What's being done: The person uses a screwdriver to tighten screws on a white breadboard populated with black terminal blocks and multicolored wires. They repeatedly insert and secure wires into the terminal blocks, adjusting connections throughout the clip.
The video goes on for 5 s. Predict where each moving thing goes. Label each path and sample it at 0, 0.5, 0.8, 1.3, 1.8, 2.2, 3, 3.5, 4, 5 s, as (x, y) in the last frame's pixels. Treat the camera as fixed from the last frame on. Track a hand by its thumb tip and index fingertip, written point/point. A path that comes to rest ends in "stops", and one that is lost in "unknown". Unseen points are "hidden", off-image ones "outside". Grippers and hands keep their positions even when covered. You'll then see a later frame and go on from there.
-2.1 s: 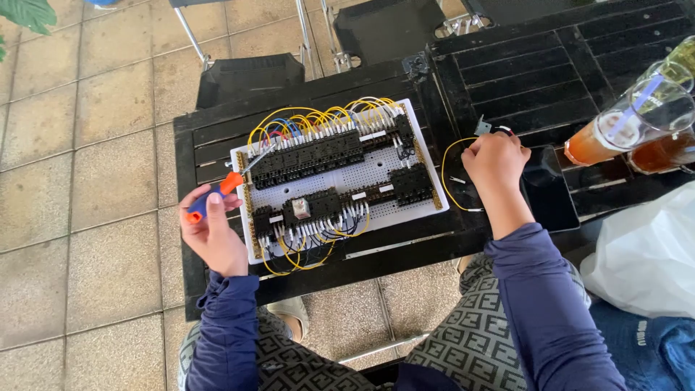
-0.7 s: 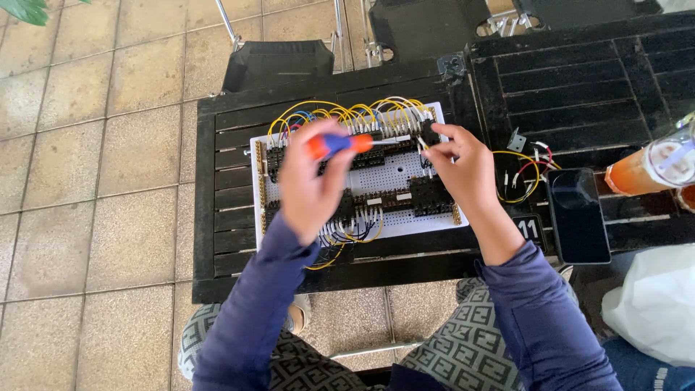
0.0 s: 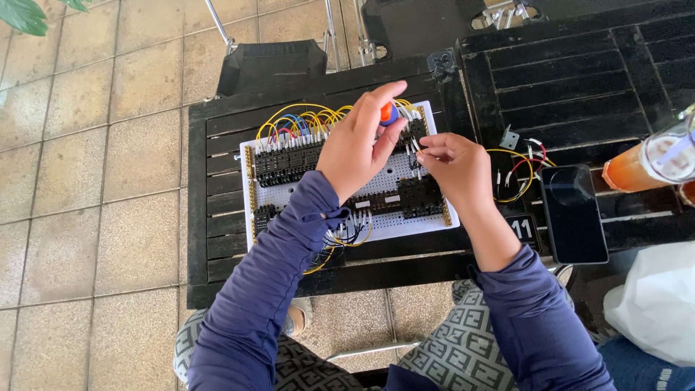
orange and blue screwdriver: (391, 115) (404, 117) (407, 128) (417, 127) (403, 127) (384, 106) (386, 122) (387, 116) (388, 116) (335, 221)
short yellow wire with white ends: (419, 152) (420, 152) hidden hidden hidden (410, 150) hidden hidden (393, 160) hidden
left hand: (402, 120)/(401, 83) (410, 127)/(424, 92) (418, 119)/(421, 73) (423, 129)/(415, 111) (419, 118)/(423, 83) (395, 106)/(410, 77) (396, 124)/(409, 93) (394, 122)/(406, 91) (397, 120)/(404, 87) (348, 219)/(342, 191)
right hand: (423, 156)/(420, 140) (423, 158)/(423, 141) (417, 156)/(418, 149) (418, 158)/(419, 149) (414, 143)/(413, 141) (417, 153)/(414, 146) (414, 158)/(411, 157) (410, 157)/(409, 159) (402, 160)/(399, 161) (385, 237)/(377, 241)

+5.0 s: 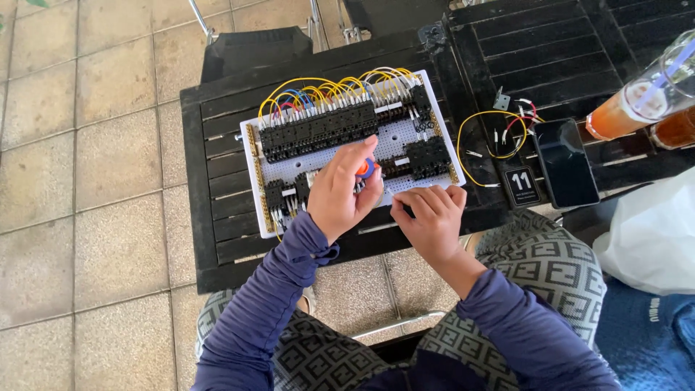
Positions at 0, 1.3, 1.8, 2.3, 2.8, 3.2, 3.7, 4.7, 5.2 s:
orange and blue screwdriver: (366, 169) (375, 166) (376, 167) (374, 167) (376, 169) (374, 170) (377, 172) (378, 173) (380, 165)
left hand: (376, 169)/(375, 136) (384, 167)/(384, 138) (383, 167)/(384, 139) (380, 166)/(382, 139) (383, 167)/(384, 141) (380, 167)/(383, 142) (384, 170)/(388, 144) (383, 171)/(387, 144) (389, 164)/(393, 134)
right hand: (402, 194)/(397, 198) (397, 188)/(394, 189) (396, 186)/(392, 188) (394, 186)/(391, 188) (392, 185)/(391, 188) (394, 185)/(393, 187) (386, 187)/(388, 189) (390, 179)/(391, 182) (388, 180)/(392, 186)

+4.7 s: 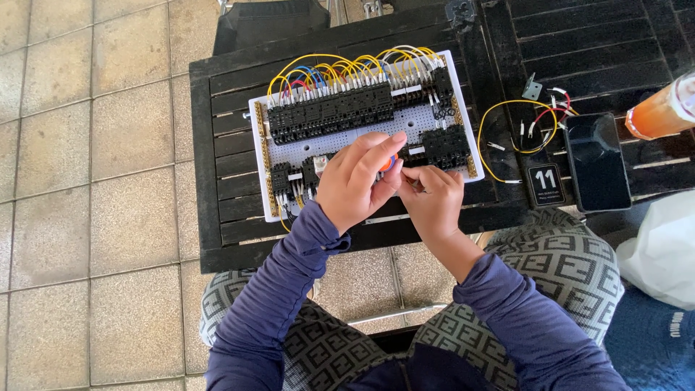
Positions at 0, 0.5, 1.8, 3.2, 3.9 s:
orange and blue screwdriver: (389, 165) (392, 157) (404, 144) (376, 166) (384, 190)
left hand: (395, 163)/(401, 134) (402, 156)/(408, 123) (402, 153)/(417, 118) (364, 171)/(355, 154) (377, 204)/(379, 187)
right hand: (402, 170)/(404, 173) (401, 171)/(404, 177) (401, 170)/(404, 177) (419, 187)/(418, 184) (416, 195)/(415, 189)

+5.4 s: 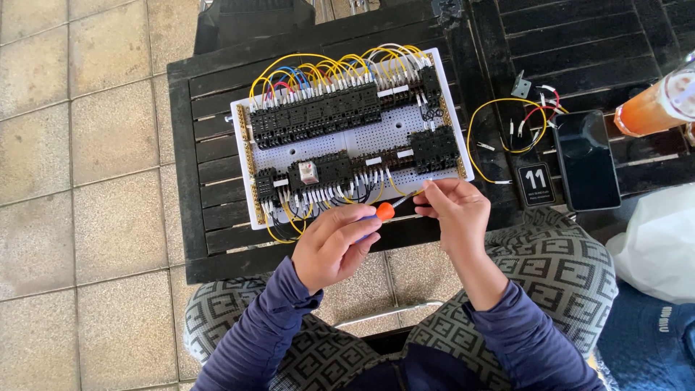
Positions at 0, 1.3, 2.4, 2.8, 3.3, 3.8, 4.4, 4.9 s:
orange and blue screwdriver: (381, 214) (386, 218) (384, 215) (384, 217) (385, 216) (385, 217) (379, 181) (416, 155)
left hand: (374, 235)/(379, 222) (383, 241)/(391, 232) (381, 237)/(389, 227) (384, 240)/(392, 230) (383, 240)/(392, 232) (384, 240)/(392, 232) (378, 188)/(365, 160) (429, 163)/(420, 133)
right hand: (426, 183)/(429, 186) (425, 187)/(424, 188) (422, 184)/(425, 186) (422, 184)/(423, 187) (421, 182)/(422, 185) (420, 181)/(421, 184) (420, 180)/(436, 180) (409, 192)/(427, 177)

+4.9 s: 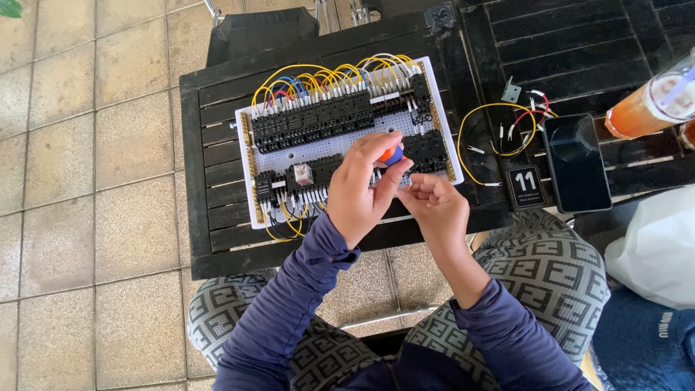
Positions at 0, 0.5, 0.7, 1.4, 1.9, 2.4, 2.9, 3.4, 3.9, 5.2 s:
orange and blue screwdriver: (392, 154) hidden hidden hidden (410, 156) (367, 150) (351, 151) (357, 154) (363, 158) hidden
short black wire with white ends: (488, 152) (488, 152) (488, 152) (488, 152) (488, 152) (480, 150) (493, 120) (387, 178) (386, 180) hidden
left hand: (406, 162)/(394, 134) (439, 171)/(448, 148) (431, 161)/(458, 134) (432, 169)/(458, 134) (421, 166)/(433, 132) (373, 155)/(368, 113) (358, 159)/(353, 122) (369, 172)/(386, 137) (376, 165)/(376, 127) (382, 167)/(388, 133)
right hand: (398, 192)/(416, 178) (403, 191)/(412, 185) (403, 190)/(412, 185) (401, 189)/(413, 182) (399, 194)/(415, 177) (475, 151)/(481, 141) (498, 125)/(495, 126) (393, 180)/(389, 182) (391, 174)/(391, 183) (393, 172)/(394, 186)

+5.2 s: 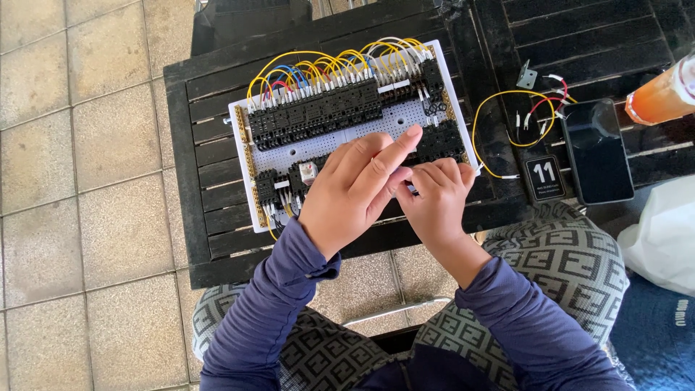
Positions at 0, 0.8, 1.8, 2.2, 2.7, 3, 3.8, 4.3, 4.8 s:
short black wire with white ends: hidden hidden (395, 174) (395, 177) (396, 179) (396, 181) (427, 205) (441, 186) (441, 194)
left hand: (407, 167)/(418, 131) (390, 162)/(414, 134) (380, 164)/(405, 133) (421, 187)/(425, 154) (403, 166)/(415, 151) (397, 166)/(408, 133) (402, 169)/(415, 137) (398, 163)/(406, 132) (400, 167)/(411, 136)
right hand: (408, 168)/(410, 184) (397, 165)/(402, 178) (400, 168)/(402, 177) (410, 171)/(407, 184) (403, 168)/(409, 183) (403, 170)/(401, 174) (394, 200)/(400, 205) (479, 183)/(481, 182) (470, 164)/(468, 166)

